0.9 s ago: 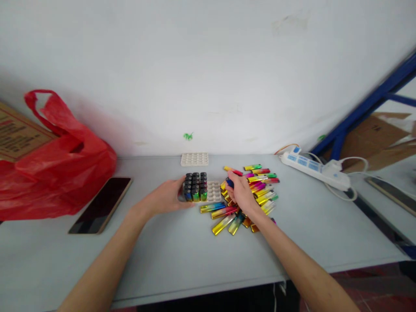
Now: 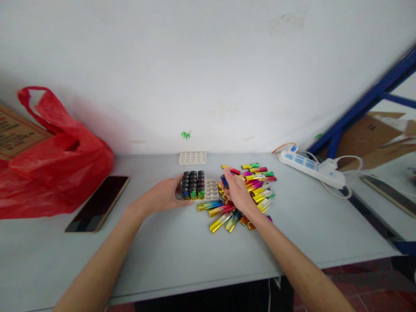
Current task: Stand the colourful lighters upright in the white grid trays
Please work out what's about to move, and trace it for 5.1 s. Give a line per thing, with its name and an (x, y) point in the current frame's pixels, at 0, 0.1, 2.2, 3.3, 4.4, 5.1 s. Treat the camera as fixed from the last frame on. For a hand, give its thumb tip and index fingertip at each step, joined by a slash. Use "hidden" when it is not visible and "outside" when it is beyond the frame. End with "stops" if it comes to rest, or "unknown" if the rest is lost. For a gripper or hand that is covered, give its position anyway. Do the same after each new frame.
blue and gold lighter: (224, 182) (223, 180) (208, 173) stops
red and gold lighter: (231, 170) (231, 170) (233, 168) (226, 174) (227, 183) (220, 183)
right hand: (224, 168)/(222, 190) (223, 170)/(215, 182) (237, 173)/(234, 166) (220, 172)/(218, 172) (216, 179)/(227, 190) (212, 181)/(218, 190)

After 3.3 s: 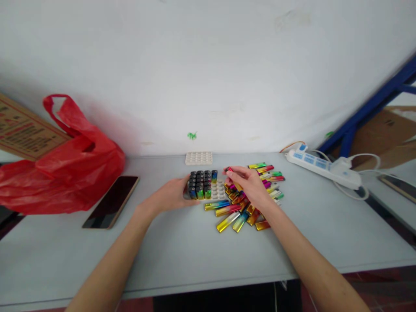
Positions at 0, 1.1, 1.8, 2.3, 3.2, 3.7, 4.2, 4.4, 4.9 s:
red and gold lighter: (233, 174) (233, 183) (227, 183) (217, 181) (214, 179) stops
green and gold lighter: (257, 166) (257, 166) (257, 166) (257, 166) (256, 167) (261, 161) (242, 173) (239, 171) (242, 178)
right hand: (226, 172)/(225, 173) (223, 180)/(233, 190) (218, 182)/(225, 190) (214, 180)/(219, 181) (260, 168)/(253, 165) (261, 163)/(258, 161) (241, 163)/(237, 177) (233, 167)/(234, 179) (232, 172)/(237, 186)

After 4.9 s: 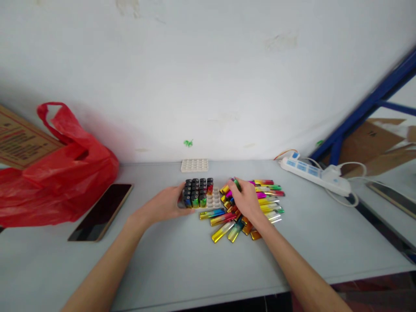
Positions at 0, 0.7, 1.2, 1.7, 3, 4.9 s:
green and gold lighter: (237, 185) (224, 190) (213, 192) stops
blue and gold lighter: hidden hidden hidden hidden (248, 180) (230, 187)
right hand: (227, 180)/(232, 194) (218, 188)/(222, 195) (212, 193)/(214, 195) (220, 192)/(221, 191) (239, 181)/(238, 178) (228, 174)/(220, 186)

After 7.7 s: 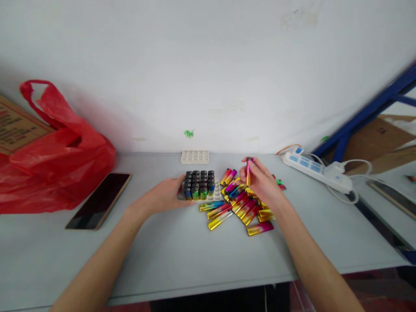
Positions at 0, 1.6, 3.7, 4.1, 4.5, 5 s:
magenta and gold lighter: (248, 172) (219, 192) (211, 192) stops
red and gold lighter: (267, 178) (267, 178) (247, 168) (239, 175) (243, 180) (238, 183)
right hand: (247, 162)/(243, 164) (216, 189)/(219, 194) (247, 168)/(244, 169) (234, 170)/(232, 179) (240, 166)/(242, 186) (235, 171)/(240, 190)

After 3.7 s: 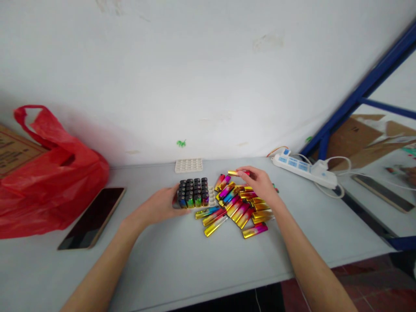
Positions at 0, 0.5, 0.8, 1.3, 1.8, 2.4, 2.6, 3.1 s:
red and gold lighter: (239, 173) (229, 181) (235, 185) (231, 188) (225, 186) (217, 183) (213, 183) (212, 183)
right hand: (239, 172)/(237, 174) (225, 176)/(225, 184) (231, 172)/(235, 191) (228, 176)/(234, 195) unknown

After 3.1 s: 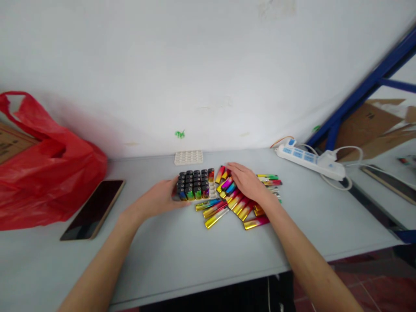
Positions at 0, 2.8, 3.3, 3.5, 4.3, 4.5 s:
pink and gold lighter: hidden (225, 175) (226, 178) (220, 182) (212, 179) (212, 179)
right hand: (231, 172)/(222, 167) (224, 169)/(222, 181) (218, 176)/(217, 179) (214, 182)/(212, 182) (216, 181)/(216, 179) (226, 182)/(222, 177)

